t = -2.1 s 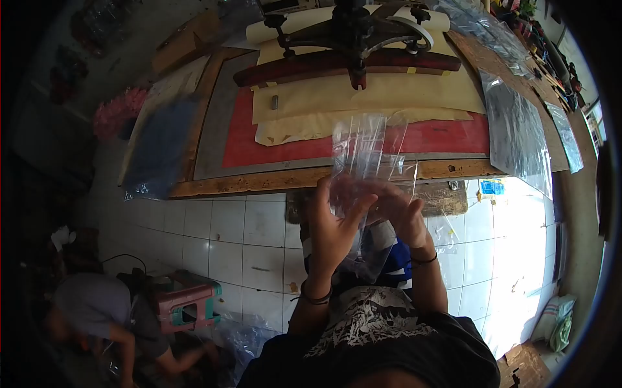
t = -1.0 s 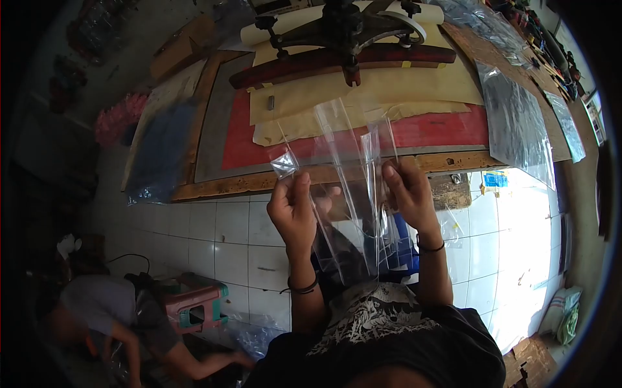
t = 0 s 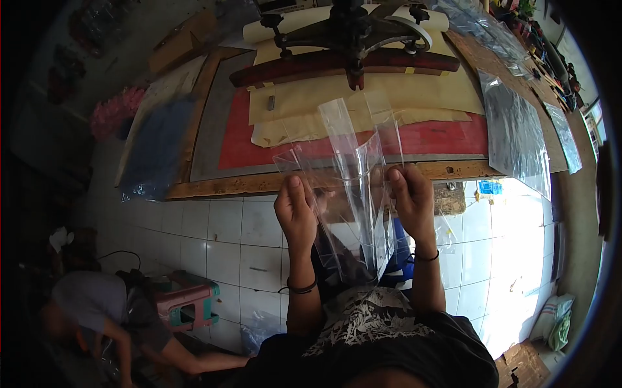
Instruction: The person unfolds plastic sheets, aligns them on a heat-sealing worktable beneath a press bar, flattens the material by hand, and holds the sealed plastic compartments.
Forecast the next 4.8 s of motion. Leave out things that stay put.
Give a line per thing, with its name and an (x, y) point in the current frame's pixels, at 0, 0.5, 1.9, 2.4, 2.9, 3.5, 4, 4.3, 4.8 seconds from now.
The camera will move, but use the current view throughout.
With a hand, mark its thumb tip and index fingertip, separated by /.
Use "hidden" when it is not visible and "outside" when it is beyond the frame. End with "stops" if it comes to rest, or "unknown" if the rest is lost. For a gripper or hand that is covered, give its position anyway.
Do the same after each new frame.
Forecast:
clear plastic sheet: (352, 192) (359, 192) (354, 210) (368, 238) (346, 207) (344, 199) (330, 187) (339, 188) (334, 190)
left hand: (291, 177)/(309, 194) (312, 208)/(313, 202) (310, 221)/(305, 212) (340, 257)/(339, 243) (323, 208)/(314, 198) (319, 203)/(313, 194) (308, 184)/(302, 182) (304, 190)/(299, 187) (295, 203)/(299, 200)
right hand: (388, 172)/(384, 177) (392, 179)/(389, 176) (379, 205)/(376, 197) (381, 217)/(370, 210) (363, 203)/(359, 194) (355, 209)/(354, 184) (359, 190)/(360, 175) (361, 188)/(360, 178) (368, 185)/(359, 179)

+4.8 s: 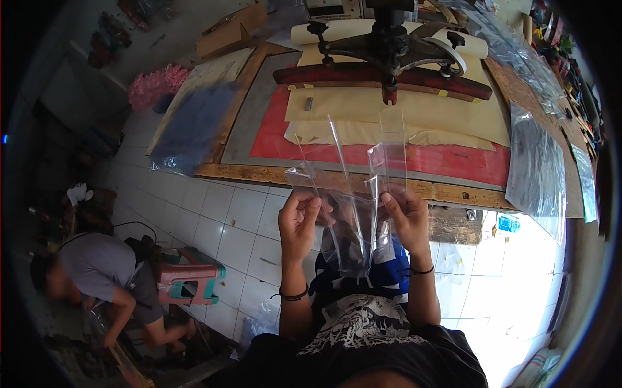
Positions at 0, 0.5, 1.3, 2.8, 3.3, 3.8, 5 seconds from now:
clear plastic sheet: (352, 194) (365, 199) (390, 210) (373, 196) (376, 195) (375, 195) (368, 170)
left hand: (314, 199)/(318, 198) (322, 194)/(332, 197) (363, 197)/(346, 180) (336, 174)/(336, 156) (386, 229)/(394, 194) (399, 187)/(402, 159) (386, 146)/(399, 133)
right hand: (384, 196)/(377, 188) (394, 198)/(390, 195) (422, 198)/(438, 175) (409, 223)/(406, 200) (417, 219)/(414, 197) (401, 224)/(411, 195) (393, 197)/(399, 172)

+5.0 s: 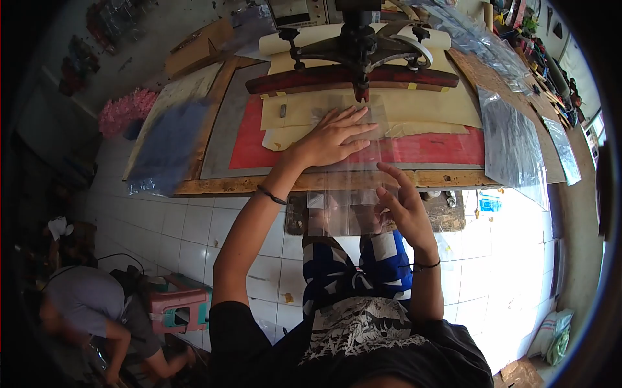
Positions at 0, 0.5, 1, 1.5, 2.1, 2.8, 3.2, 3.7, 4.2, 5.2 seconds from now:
clear plastic sheet: (350, 167) (348, 144) (349, 139) (350, 131) (355, 131) (353, 126) stops
left hand: (364, 142)/(375, 128) (360, 126)/(365, 117) (358, 129)/(358, 102) (358, 131)/(353, 106) (361, 124)/(352, 104) (352, 153)/(343, 125) (351, 156)/(347, 128) (350, 156)/(348, 129) (351, 157)/(346, 130) (368, 184)/(351, 133)
right hand: (379, 188)/(380, 164) (376, 168)/(374, 147) (374, 154)/(376, 135) (378, 146)/(382, 135) (381, 142)/(383, 134) (386, 145)/(387, 138) (387, 146)/(386, 140) (387, 144)/(386, 139) (387, 145)/(387, 140) (391, 145)/(391, 141)

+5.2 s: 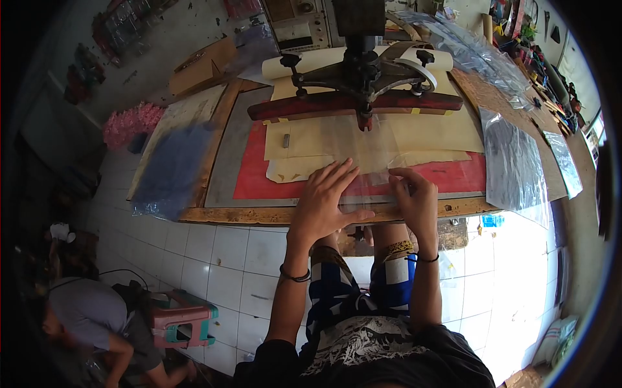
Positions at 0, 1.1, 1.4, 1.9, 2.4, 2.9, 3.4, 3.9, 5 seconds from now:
clear plastic sheet: (361, 159) (362, 161) (362, 160) (365, 158) (365, 159) (365, 158) (366, 157) (370, 153) (371, 152)
left hand: (371, 216)/(354, 166) (372, 191)/(356, 151) (370, 194)/(357, 153) unknown
right hand: (394, 178)/(394, 173) (399, 171)/(396, 162) (399, 173)/(396, 164) (399, 174)/(396, 164) (399, 175)/(395, 166) (400, 175)/(396, 165) (398, 174)/(396, 165) (397, 176)/(396, 163) (405, 168)/(396, 160)

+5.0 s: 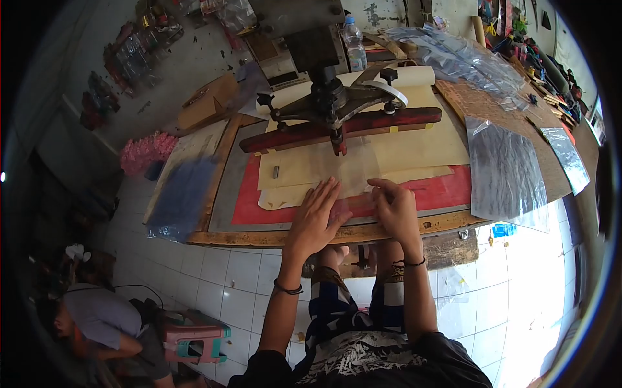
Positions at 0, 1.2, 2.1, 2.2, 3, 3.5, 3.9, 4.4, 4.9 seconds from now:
left hand: (347, 214)/(337, 181) (346, 196)/(335, 171) stops

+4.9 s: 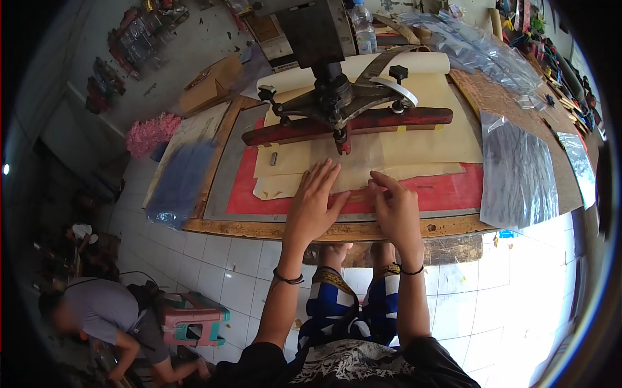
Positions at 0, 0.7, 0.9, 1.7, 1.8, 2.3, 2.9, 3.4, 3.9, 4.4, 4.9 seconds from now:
left hand: (345, 194)/(337, 164) (344, 193)/(335, 166) (342, 192)/(335, 167) (333, 186)/(335, 166) (334, 188)/(337, 169) (341, 178)/(340, 162) (343, 181)/(338, 158) (341, 184)/(336, 161) stops

